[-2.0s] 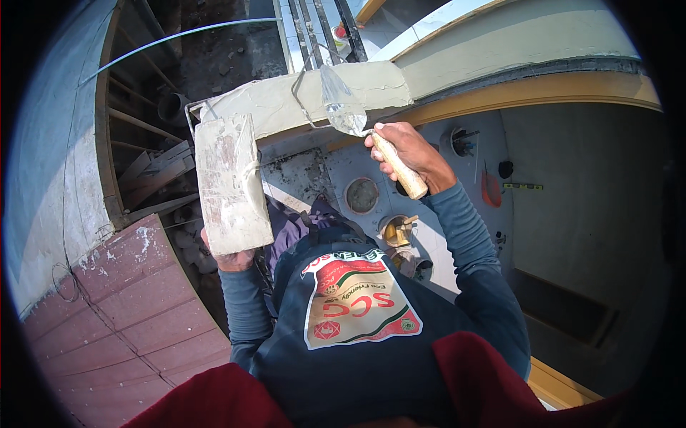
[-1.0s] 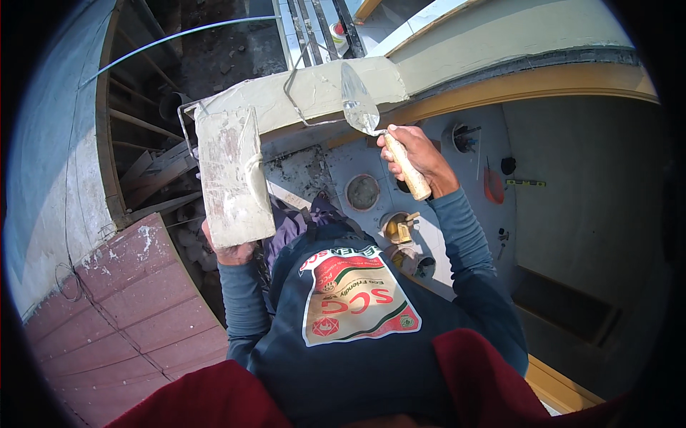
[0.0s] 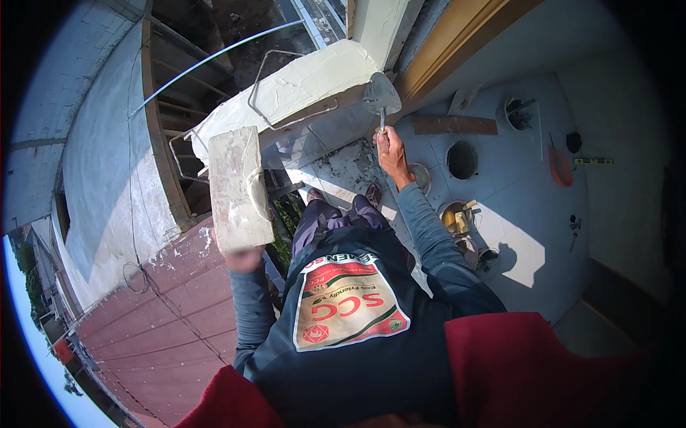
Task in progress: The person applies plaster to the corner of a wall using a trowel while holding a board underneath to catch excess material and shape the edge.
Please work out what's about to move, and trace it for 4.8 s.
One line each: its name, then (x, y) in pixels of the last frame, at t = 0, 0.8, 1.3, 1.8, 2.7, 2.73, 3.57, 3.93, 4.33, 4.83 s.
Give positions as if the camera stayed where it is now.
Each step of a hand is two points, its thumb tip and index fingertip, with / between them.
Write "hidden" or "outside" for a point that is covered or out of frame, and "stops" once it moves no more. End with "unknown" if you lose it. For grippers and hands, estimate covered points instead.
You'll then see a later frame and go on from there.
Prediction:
pointed metal trowel with wooden handle: (382, 110) (389, 140) (422, 205) (429, 222) (416, 201) (416, 201) (399, 232) (417, 221) (363, 165) (200, 83)
rectangular plastering float board: (240, 189) (307, 150) (403, 192) (398, 186) (386, 188) (385, 189) (348, 211) (326, 216) (231, 210) (188, 227)
left hand: (210, 220)/(229, 188) (286, 167)/(302, 145) (402, 185)/(411, 185) (393, 182)/(401, 184) (376, 180)/(385, 184) (374, 181)/(383, 185) (335, 208)/(345, 210) (316, 212)/(321, 205) (219, 228)/(223, 199) (183, 249)/(183, 229)
right hand: (378, 134)/(378, 131) (388, 172)/(392, 162) (412, 224)/(420, 221) (426, 240)/(432, 239) (412, 216)/(415, 216) (411, 217)/(415, 217) (397, 239)/(397, 242) (414, 230)/(411, 236) (376, 188)/(373, 186) (217, 87)/(224, 73)

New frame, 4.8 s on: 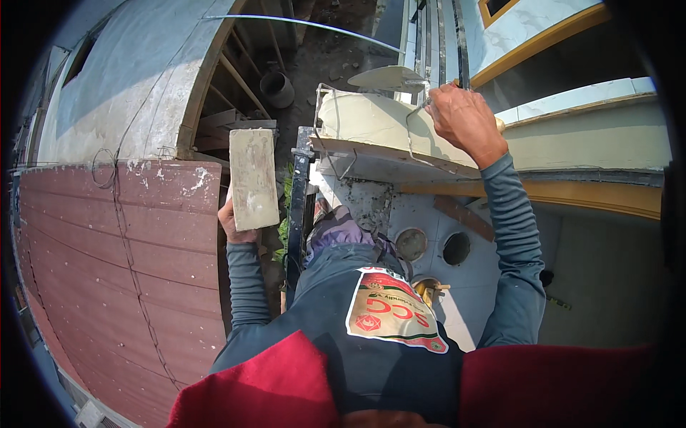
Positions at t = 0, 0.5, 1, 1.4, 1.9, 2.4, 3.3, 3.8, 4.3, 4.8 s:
pointed metal trowel with wooden handle: (418, 86) (413, 112) (408, 60) (411, 35) (378, 52) (360, 70) (375, 71) (398, 74) (413, 70) (407, 96)
rectangular plastering float board: (254, 179) (272, 173) (280, 141) (299, 183) (296, 190) stops
left hand: (233, 197)/(243, 175) (256, 183)/(266, 157) (274, 148)/(281, 132) (287, 191)/(299, 172) (284, 200)/(294, 182) stops
right hand: (433, 107)/(444, 103) (432, 131)/(434, 138) (437, 102)/(437, 81) (453, 44)/(430, 31) (415, 55)/(388, 44) (396, 55)/(364, 52) (412, 69)/(387, 62) (429, 68)/(400, 61) (448, 93)/(435, 75) (442, 120)/(429, 100)

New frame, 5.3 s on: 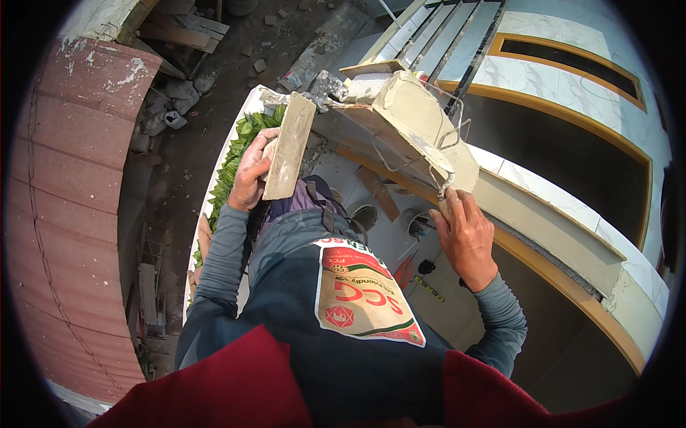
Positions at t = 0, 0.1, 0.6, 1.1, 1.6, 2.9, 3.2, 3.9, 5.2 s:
pointed metal trowel with wooden handle: (439, 174) (440, 182) (465, 111) (484, 103) (463, 91) (412, 163) (424, 167) (379, 207) (402, 181)
rectangular plastering float board: (289, 147) (290, 146) (290, 147) (291, 148) (291, 148) (290, 146) (291, 142) (292, 143) (307, 167)
right hand: (441, 213)/(451, 188) (434, 223)/(445, 198) (493, 137)/(484, 118) (518, 119)/(502, 101) (501, 108)/(491, 97) (426, 192)/(421, 194) (438, 184)/(423, 189) (406, 220)/(388, 223) (412, 193)/(398, 200)

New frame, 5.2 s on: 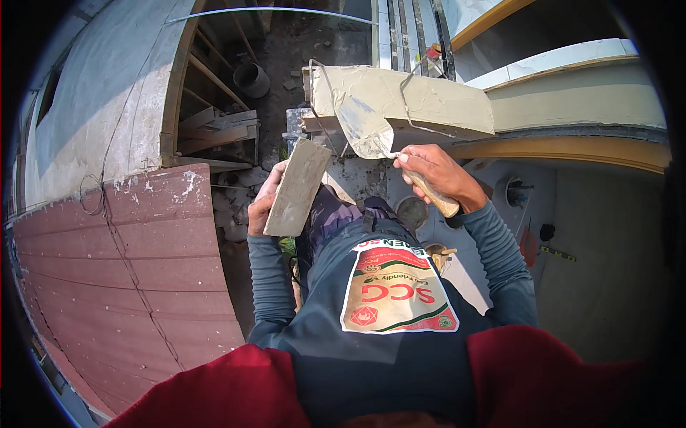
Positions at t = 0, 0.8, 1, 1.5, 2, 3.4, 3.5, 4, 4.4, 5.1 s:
pointed metal trowel with wooden handle: (390, 154) (507, 91) (487, 102) (404, 141) (395, 112) (469, 152) (472, 159) (484, 176) (487, 170) (450, 158)
rectangular plastering float board: (298, 188) (310, 193) (316, 191) (316, 184) (307, 191) (336, 86) (329, 85) (421, 99) (410, 96) (331, 126)
bent metal rod clamp: (403, 90) (487, 109) (483, 121) (499, 111) stops
left hand: (278, 198)/(298, 159) (290, 203)/(306, 163) (298, 201)/(316, 164) (297, 195)/(311, 164) (287, 203)/(301, 168) (343, 94)/(330, 76) (337, 93)/(324, 77) (423, 106)/(413, 90) (407, 108)/(401, 80) (306, 145)/(326, 126)
right hand: (404, 159)/(403, 173) (479, 114)/(495, 112) (481, 126)/(487, 125) (415, 142)/(411, 159) (403, 112)/(403, 131) (480, 165)/(466, 167) (484, 172)/(470, 172) (497, 195)/(481, 190) (474, 197)/(479, 190) (460, 167)/(450, 168)

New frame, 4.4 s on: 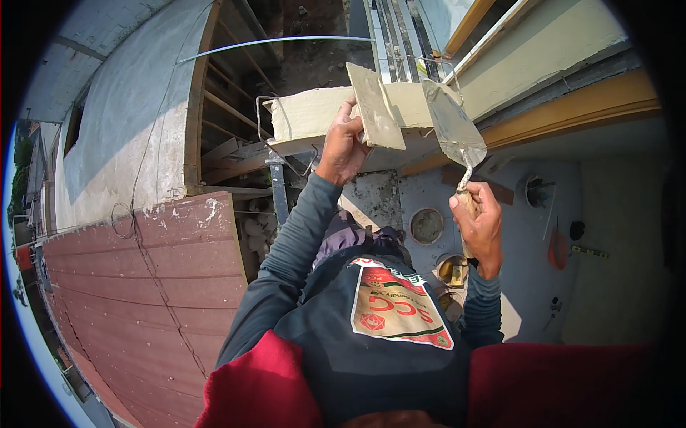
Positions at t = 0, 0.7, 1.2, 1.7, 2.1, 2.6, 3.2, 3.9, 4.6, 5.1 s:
pointed metal trowel with wooden handle: (467, 168) (428, 162) (359, 182) (403, 151) (336, 146) (391, 162) (480, 216) (433, 169) (447, 177) (464, 147)
rectangular plastering float board: (375, 106) (308, 148) (279, 169) (258, 189) (263, 201) (348, 166) (391, 158) (305, 177) (308, 181) (307, 184)
left hand: (370, 119)/(367, 93) (287, 168)/(304, 148) (265, 194)/(278, 172) (244, 216)/(255, 189) (248, 226)/(259, 198) (323, 179)/(347, 159) (357, 165)/(387, 154) (277, 189)/(302, 167) (278, 193)/(307, 170) (279, 198)/(304, 177)
right hand: (455, 200)/(461, 191) (438, 169)/(430, 173) (376, 187)/(370, 192) (397, 178)/(397, 169) (346, 175)/(348, 163) (391, 191)/(402, 177) (465, 245)/(478, 234) (428, 197)/(436, 189) (464, 179)/(449, 186) (481, 147)/(464, 155)

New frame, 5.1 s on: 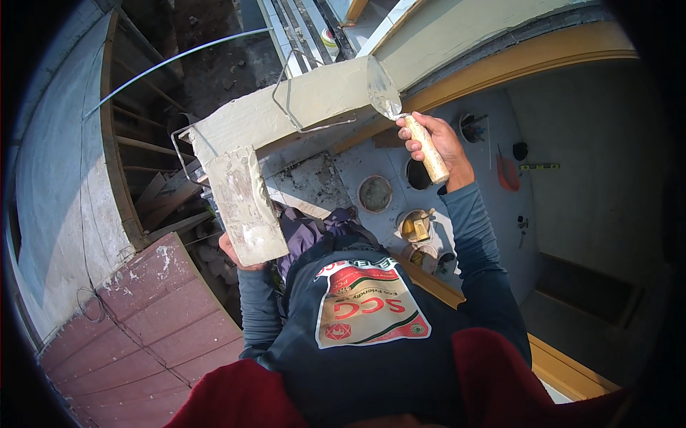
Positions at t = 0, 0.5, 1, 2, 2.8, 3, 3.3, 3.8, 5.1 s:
pointed metal trowel with wooden handle: (399, 117) (377, 130) (403, 123) (370, 125) (412, 159) (407, 130) (376, 143) (393, 122) (346, 161)
right hand: (417, 112)/(400, 124) (403, 121)/(387, 135) (423, 120)/(405, 131) (384, 125)/(377, 139) (430, 153)/(418, 167) (425, 126)/(411, 140) (400, 129)/(388, 146) (412, 112)/(399, 126) (372, 146)/(361, 168)

